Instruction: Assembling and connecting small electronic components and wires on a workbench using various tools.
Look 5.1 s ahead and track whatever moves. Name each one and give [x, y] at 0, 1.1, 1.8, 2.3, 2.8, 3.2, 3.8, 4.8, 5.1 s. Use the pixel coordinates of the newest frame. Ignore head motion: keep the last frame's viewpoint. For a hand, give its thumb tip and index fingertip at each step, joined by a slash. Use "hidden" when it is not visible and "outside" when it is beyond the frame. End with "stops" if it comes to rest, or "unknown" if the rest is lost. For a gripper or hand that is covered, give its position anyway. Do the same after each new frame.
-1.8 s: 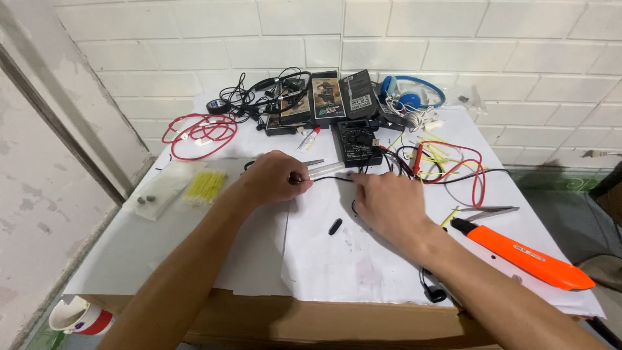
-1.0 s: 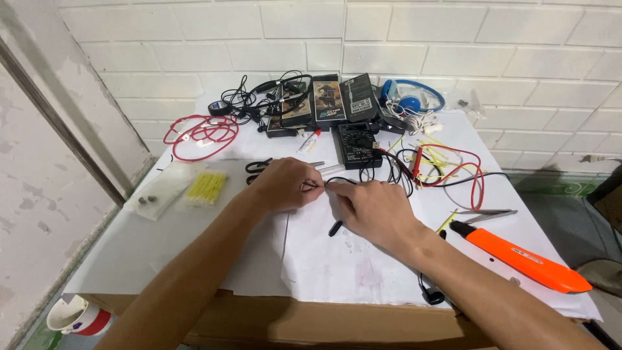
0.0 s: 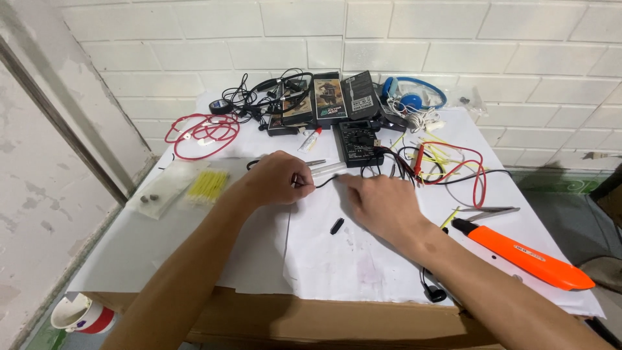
light blue utility knife: hidden hidden [342, 181] [328, 179] [337, 181] [337, 180] [333, 180] stops

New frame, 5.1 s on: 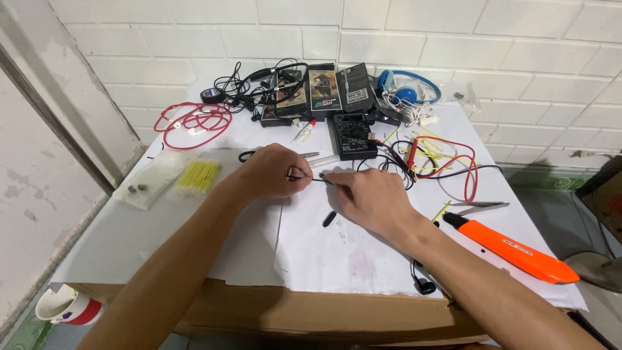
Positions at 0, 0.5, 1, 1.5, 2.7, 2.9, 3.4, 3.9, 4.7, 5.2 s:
black wired earphones: [320, 180] [320, 181] [318, 181] [312, 180] [310, 184] [310, 184] [310, 185] [313, 217] [360, 211] [319, 200]
light blue utility knife: [328, 179] [328, 179] [329, 178] [321, 182] [322, 187] [324, 185] [322, 186] [380, 132] [436, 113] [448, 108]
left hand: [301, 181]/[308, 176] [300, 181]/[308, 177] [292, 177]/[294, 172] [300, 181]/[306, 178] [293, 184]/[300, 179] [294, 186]/[300, 178] [297, 188]/[303, 182] [277, 165]/[284, 158] [329, 221]/[327, 220] [179, 194]/[184, 195]
right hand: [343, 190]/[334, 180] [344, 191]/[334, 181] [345, 189]/[338, 182] [336, 193]/[327, 185] [339, 198]/[327, 190] [340, 194]/[328, 188] [338, 198]/[326, 189] [386, 140]/[383, 130] [421, 111]/[431, 128] [441, 104]/[451, 118]

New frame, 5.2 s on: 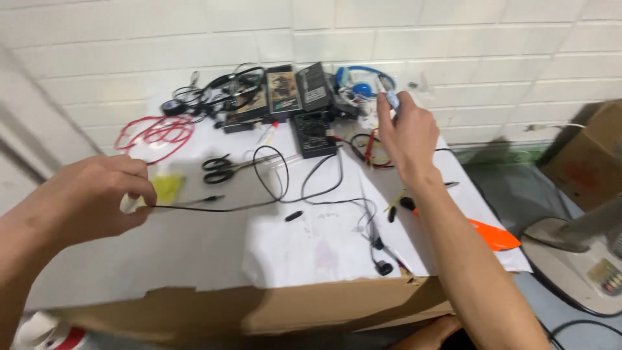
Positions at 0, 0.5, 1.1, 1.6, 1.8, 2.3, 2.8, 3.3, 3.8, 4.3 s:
black wired earphones: [282, 199] [280, 201] [300, 170] [265, 197] [262, 199] [272, 197] [267, 213] [272, 206] [268, 181] [269, 170]
light blue utility knife: [392, 99] [370, 115] [375, 109] [359, 207] [378, 189] [417, 157] [371, 157] [315, 198] stops
small black plastic casing: [294, 216] [294, 216] [294, 216] [294, 216] [294, 216] [294, 216] [294, 216] [294, 216] [291, 185] [289, 155]
left hand: [137, 211]/[142, 212] [161, 217]/[175, 178] [284, 168]/[278, 170] [232, 166]/[228, 181] [217, 175]/[213, 188] [195, 206]/[185, 221] [254, 220]/[259, 199] [264, 223]/[256, 213] [257, 191]/[255, 190] [259, 174]/[266, 182]
right hand: [381, 97]/[394, 109] [364, 120]/[371, 125] [369, 114]/[375, 117] [357, 221]/[357, 205] [380, 207]/[381, 192] [423, 182]/[429, 178] [369, 175]/[373, 151] [313, 229]/[312, 217] [298, 160]/[301, 163] [295, 160]/[292, 151]

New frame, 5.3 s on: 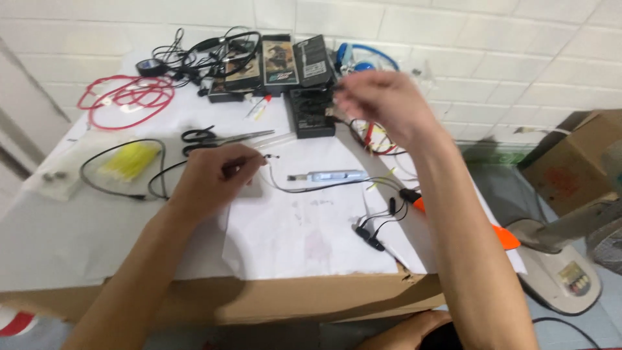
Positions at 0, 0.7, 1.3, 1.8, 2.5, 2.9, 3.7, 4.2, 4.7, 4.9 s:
small black plastic casing: [337, 88] [291, 127] [278, 147] [276, 149] [273, 151] stops
right hand: [352, 85]/[342, 81] [328, 83]/[289, 118] [302, 103]/[277, 139] [284, 119]/[276, 143] [284, 146]/[275, 145] [282, 151]/[273, 147] [279, 168]/[271, 146] [282, 158]/[271, 148] stops

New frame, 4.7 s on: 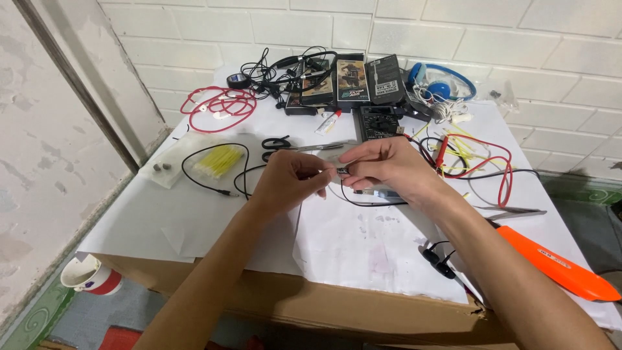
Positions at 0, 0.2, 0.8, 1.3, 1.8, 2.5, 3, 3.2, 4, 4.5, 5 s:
left hand: [328, 177]/[335, 172] [328, 177]/[336, 170] [333, 178]/[338, 174] [331, 171]/[332, 162] [330, 169]/[330, 164] [328, 179]/[331, 171] [327, 167]/[326, 162] [326, 170]/[325, 166] [331, 176]/[333, 174] [331, 180]/[336, 166] [326, 168]/[330, 166]

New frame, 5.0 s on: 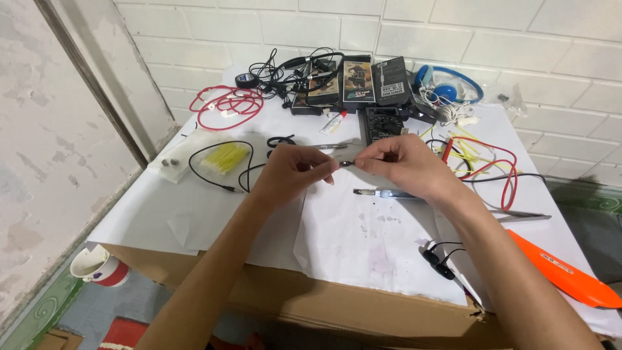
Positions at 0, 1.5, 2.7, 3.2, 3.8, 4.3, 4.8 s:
black wired earphones: [346, 163] [347, 150] [345, 160] [342, 165] [342, 168] stops
small black plastic casing: [347, 163] [349, 149] [346, 159] [343, 164] [343, 167] stops
left hand: [333, 168]/[337, 166] [329, 164]/[333, 157] [333, 164]/[333, 167] [338, 164]/[335, 173] [334, 173]/[336, 174] [331, 176]/[334, 176] [333, 183]/[337, 182]
right hand: [364, 166]/[358, 166] [364, 155]/[362, 153] [362, 159]/[352, 159] [354, 167]/[350, 164] [354, 165]/[349, 166] [355, 174]/[351, 163] [354, 179]/[346, 173]

